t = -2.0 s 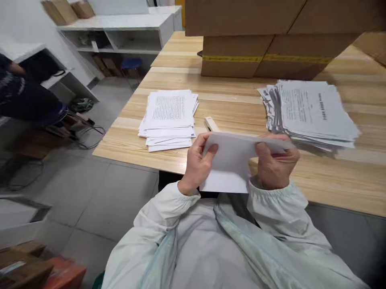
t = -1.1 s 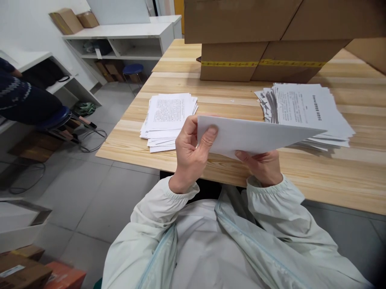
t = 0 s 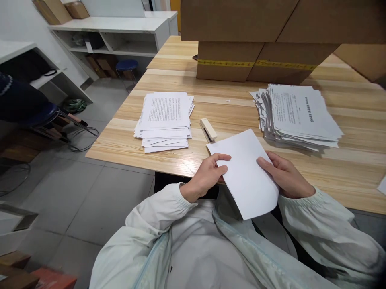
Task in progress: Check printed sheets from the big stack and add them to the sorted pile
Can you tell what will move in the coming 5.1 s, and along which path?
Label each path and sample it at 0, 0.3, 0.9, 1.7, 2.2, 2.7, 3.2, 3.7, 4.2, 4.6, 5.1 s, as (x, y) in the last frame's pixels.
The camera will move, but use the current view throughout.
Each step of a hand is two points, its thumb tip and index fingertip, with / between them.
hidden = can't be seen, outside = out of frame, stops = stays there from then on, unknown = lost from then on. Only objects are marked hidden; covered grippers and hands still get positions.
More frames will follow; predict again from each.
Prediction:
white paper set with blank back: (246, 173) (240, 163) (241, 171) (232, 157) (348, 77) (301, 109) stops
white paper set with dense printed text: (165, 109) (165, 109) (165, 109) (165, 109) (165, 109) (165, 109) (165, 109) (163, 107) (163, 107) (166, 107) (154, 99)
left hand: (228, 169)/(232, 160) (222, 162)/(229, 152) (222, 162)/(226, 151) (213, 172)/(224, 159) (202, 146)/(199, 131) (177, 126)/(175, 118) (179, 128)/(177, 120) (179, 125)/(178, 123) (176, 121)/(178, 125) (170, 114)/(174, 119) (171, 105)/(168, 112)
right hand: (255, 159)/(252, 157) (254, 155)/(251, 151) (197, 117)/(193, 120) (257, 138)/(247, 142) (363, 99)/(352, 110) (330, 111)/(342, 104) (229, 108)/(225, 108) (187, 113)/(190, 113) (186, 112)/(187, 111) (183, 109)/(182, 101) (170, 115)/(166, 111)

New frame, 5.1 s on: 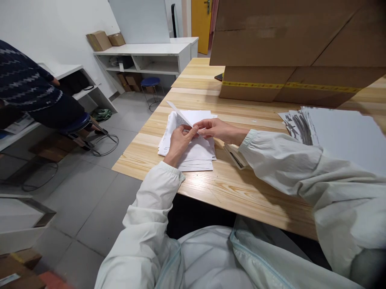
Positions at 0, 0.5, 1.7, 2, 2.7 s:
white paper set with dense printed text: (182, 119) (182, 118) (190, 120) (190, 121) (219, 75)
left hand: (199, 125)/(193, 131) (197, 125)/(193, 131) (187, 130)/(177, 118) (185, 129)/(168, 115) (163, 121)/(161, 118)
right hand: (197, 134)/(192, 130) (197, 138)/(192, 131) (201, 133)/(196, 125) (199, 128)/(199, 130) (230, 109)/(230, 107)

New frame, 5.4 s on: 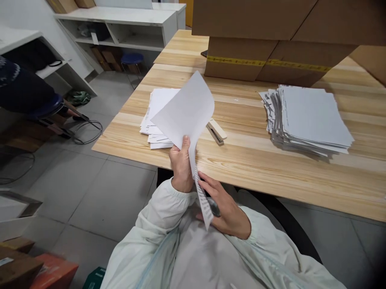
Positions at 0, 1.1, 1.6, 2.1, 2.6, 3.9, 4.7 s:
white paper set with dense printed text: (188, 124) (222, 145) (253, 127) (254, 132) (259, 133) (253, 169) (252, 166)
right hand: (201, 215)/(199, 181) (249, 153)/(235, 153) (243, 147)/(243, 143) (242, 148)/(243, 142) (242, 148)/(246, 141) (265, 154)/(260, 143) (264, 154)/(262, 142)

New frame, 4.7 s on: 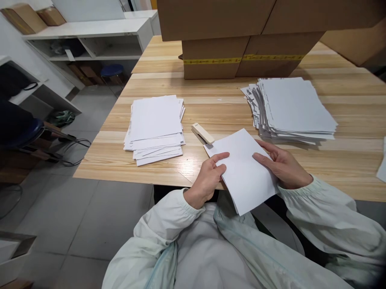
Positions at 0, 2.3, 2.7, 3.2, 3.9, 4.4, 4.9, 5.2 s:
white paper set with dense printed text: (243, 170) (300, 105) (283, 102) stops
white paper set with printed heading: (155, 117) (155, 117) (155, 117) (155, 117) (151, 113) (148, 110) (156, 111) (155, 112)
left hand: (229, 168)/(230, 155) (195, 162)/(194, 153) (172, 138)/(172, 120) (170, 135)/(166, 124) (155, 113)/(153, 120) (155, 127)/(151, 114) (154, 126)/(151, 99) (156, 117)/(161, 122)
right hand: (253, 154)/(250, 141) (319, 104)/(325, 102) (255, 96)/(247, 94) (178, 119)/(176, 118) (162, 118)/(157, 122) (179, 112)/(177, 110) (164, 114)/(160, 110) (160, 121)/(158, 113)

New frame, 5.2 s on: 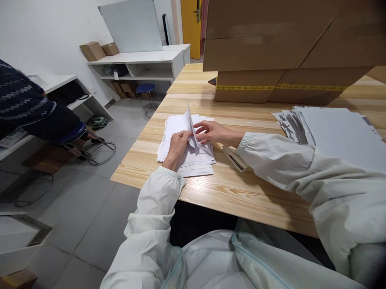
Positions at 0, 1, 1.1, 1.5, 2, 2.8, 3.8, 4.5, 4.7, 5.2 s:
white paper set with printed heading: (189, 128) (191, 128) (191, 128) (190, 129) (191, 129) (196, 128) hidden (251, 198) (241, 194) (235, 208)
left hand: (191, 133)/(194, 138) (191, 136)/(190, 139) (192, 134)/(191, 139) (194, 129)/(192, 138) (193, 127)/(190, 140) (191, 137)/(184, 129) (203, 143)/(204, 139) (227, 190)/(214, 170) (223, 195)/(197, 168) (216, 209)/(203, 178)
right hand: (195, 138)/(192, 129) (206, 120)/(202, 119) (199, 129)/(198, 128) (195, 132)/(194, 131) (196, 126)/(194, 131) (198, 120)/(198, 113) unknown

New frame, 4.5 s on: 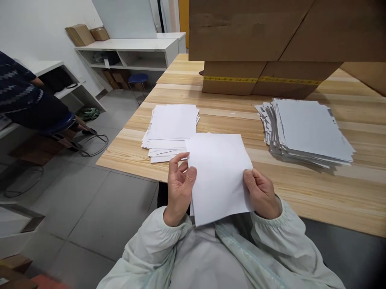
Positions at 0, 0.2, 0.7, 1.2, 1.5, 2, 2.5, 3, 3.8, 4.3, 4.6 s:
white paper set with printed heading: (220, 177) (212, 173) (206, 186) (223, 180) (193, 181) (252, 154) (222, 169) (217, 170) (213, 175) (198, 175) (199, 176)
single blank white sheet: hidden hidden hidden (152, 179) (168, 163) (168, 140) (175, 131) stops
left hand: (195, 167)/(187, 152) (191, 172)/(174, 151) (182, 182)/(180, 160) (150, 182)/(135, 168) (184, 191)/(180, 170) (159, 137)/(132, 111) (173, 140)/(168, 131) (208, 176)/(208, 163) (199, 172)/(195, 156) (214, 183)/(201, 169) (213, 183)/(200, 169)
right hand: (243, 172)/(241, 183) (231, 180)/(235, 190) (233, 183)/(225, 181) (238, 185)/(234, 182) (193, 205)/(184, 189) (258, 188)/(256, 188) (238, 178)/(231, 181) (237, 163)/(212, 161) (229, 177)/(228, 153) (201, 196)/(209, 161) (200, 198)/(208, 161)

